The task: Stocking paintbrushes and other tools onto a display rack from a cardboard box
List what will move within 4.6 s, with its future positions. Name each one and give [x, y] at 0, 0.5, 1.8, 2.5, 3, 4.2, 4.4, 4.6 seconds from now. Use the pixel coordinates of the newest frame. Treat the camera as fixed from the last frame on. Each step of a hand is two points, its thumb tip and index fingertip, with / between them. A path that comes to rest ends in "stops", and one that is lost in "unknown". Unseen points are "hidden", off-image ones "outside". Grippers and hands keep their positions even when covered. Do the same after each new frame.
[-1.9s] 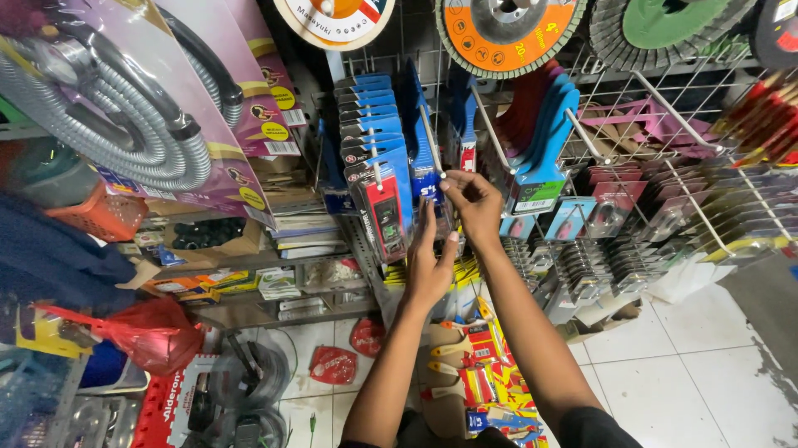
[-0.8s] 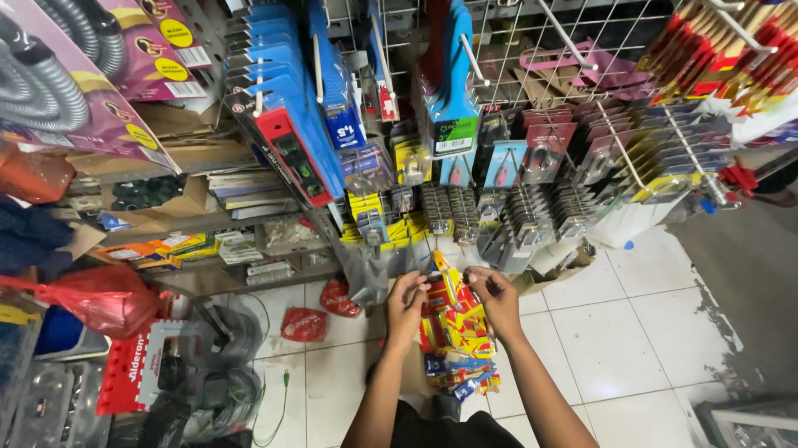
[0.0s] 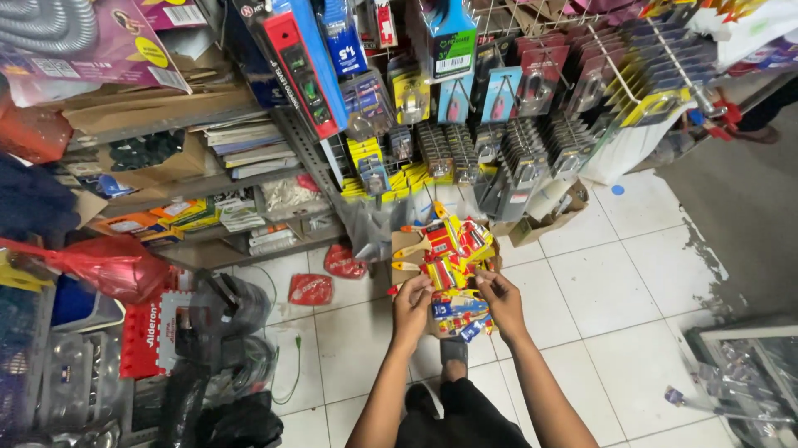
left hand: [431, 288]/[428, 276] [442, 333]/[440, 321] [446, 346]/[445, 339] [466, 335]/[468, 331] [469, 333]/[468, 332] [477, 329]/[476, 321] [472, 327]/[470, 319] [468, 333]/[465, 325]
right hand: [475, 280]/[474, 271] [492, 326]/[491, 316] [483, 346]/[484, 340] [485, 342]/[486, 341] [480, 340]/[480, 338] [483, 327]/[485, 320] [477, 327]/[479, 320] [471, 333]/[473, 329]

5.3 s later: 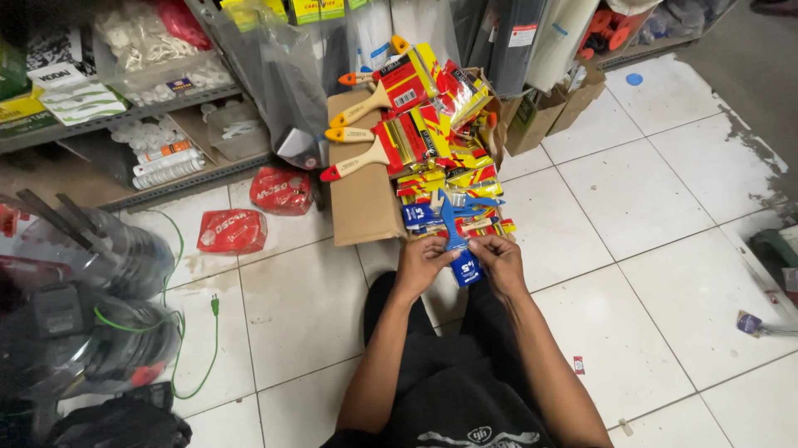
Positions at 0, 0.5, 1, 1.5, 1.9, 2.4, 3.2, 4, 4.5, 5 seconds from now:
blue paintbrush with 1.5 sleeve: [456, 244] [461, 229] outside hidden hidden hidden hidden hidden hidden hidden
left hand: [460, 255]/[451, 245] [470, 242]/[456, 232] outside unknown
right hand: [467, 242]/[468, 242] [473, 226]/[475, 224] outside unknown

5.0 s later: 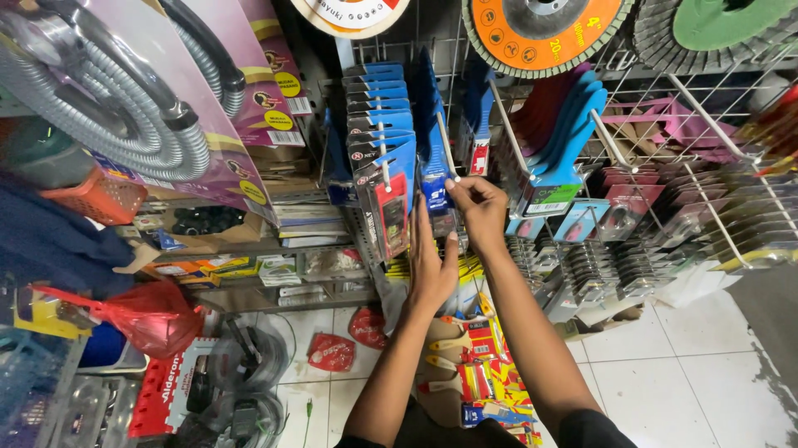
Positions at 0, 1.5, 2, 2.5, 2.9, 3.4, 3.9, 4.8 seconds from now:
left hand: [454, 235]/[426, 196] [459, 242]/[441, 205] [474, 292]/[481, 278] [509, 361]/[509, 346] [492, 398]/[491, 384] outside/[452, 438] outside/[463, 445] [483, 443]/[484, 433]
right hand: [445, 184]/[449, 185] [453, 197]/[465, 179] [506, 267]/[515, 247] [550, 347]/[554, 328] [536, 395]/[539, 378] outside/[508, 436] outside [494, 432]/[497, 426]

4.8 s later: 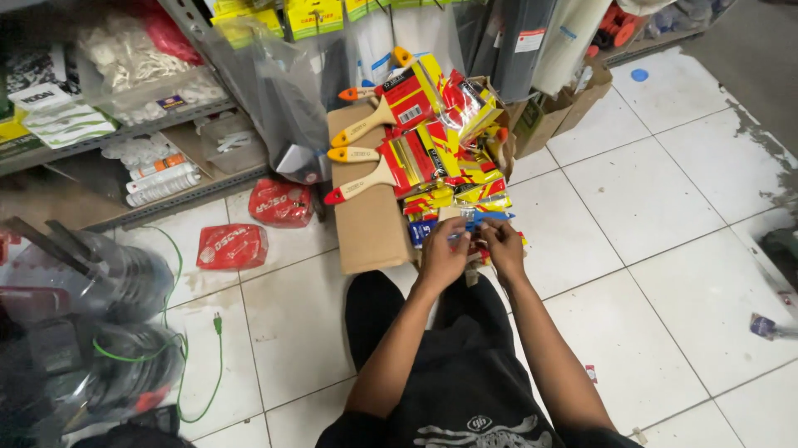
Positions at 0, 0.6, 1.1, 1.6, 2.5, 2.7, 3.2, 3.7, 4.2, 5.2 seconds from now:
blue paintbrush with 1.5 sleeve: [439, 229] [439, 229] [457, 213] [458, 215] [476, 234] [486, 241] [495, 224] [495, 208] [494, 210] [466, 245]
blue paintbrush with exposed pale bristles: [469, 215] [469, 215] [469, 215] [469, 215] [491, 216] [498, 213] [502, 213] [459, 227] [460, 224] [474, 217]
left hand: [469, 236]/[467, 222] [476, 226]/[478, 220] [448, 223]/[444, 208] [441, 225]/[439, 209] [475, 245]/[466, 247] [478, 248]/[467, 250] [482, 238]/[476, 238] [483, 225]/[479, 223] [482, 226]/[478, 223] [462, 268]/[453, 258]
right hand: [482, 225]/[485, 220] [512, 218]/[517, 216] [497, 213]/[496, 216] [497, 216]/[496, 217] [503, 206]/[502, 216] [513, 201]/[512, 212] [517, 208]/[517, 214] [494, 231]/[490, 234] [503, 221]/[502, 229] [469, 253]/[473, 248]

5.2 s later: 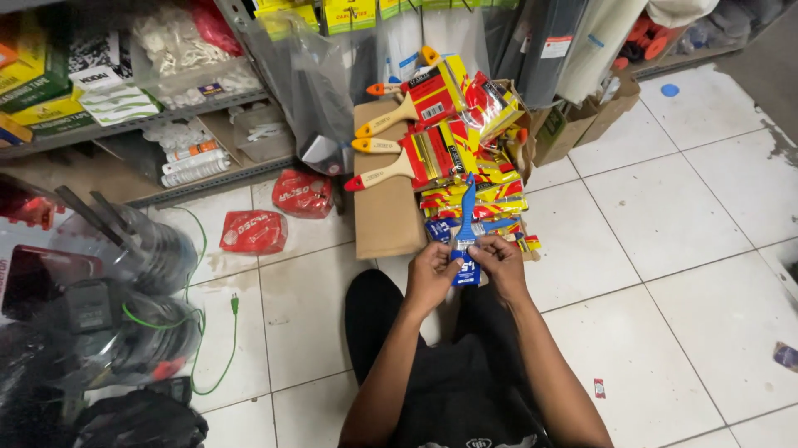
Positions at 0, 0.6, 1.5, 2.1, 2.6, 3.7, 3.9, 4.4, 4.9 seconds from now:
blue paintbrush with 1.5 sleeve: [466, 239] [464, 214] hidden hidden hidden hidden hidden hidden hidden
left hand: [461, 263]/[454, 253] [460, 238]/[451, 228] unknown
right hand: [469, 248]/[473, 244] [467, 225]/[477, 221] unknown

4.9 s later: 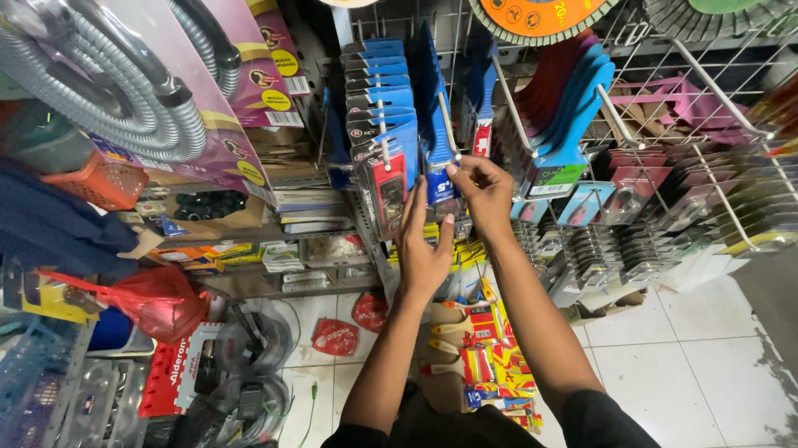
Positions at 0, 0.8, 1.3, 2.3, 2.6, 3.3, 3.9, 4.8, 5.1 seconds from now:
left hand: [448, 218]/[425, 178] [460, 226]/[430, 187] [465, 239]/[438, 200] [462, 364]/[454, 344] [453, 379]/[446, 360] [427, 441]/[426, 422] outside/[460, 444] [474, 430]/[475, 419] [483, 412]/[485, 401]
right hand: [445, 168]/[453, 158] [439, 170]/[455, 159] [452, 186]/[473, 166] [505, 354]/[510, 336] [497, 372]/[503, 355] [471, 445]/[478, 433] outside [491, 424]/[494, 419] [493, 412]/[496, 407]

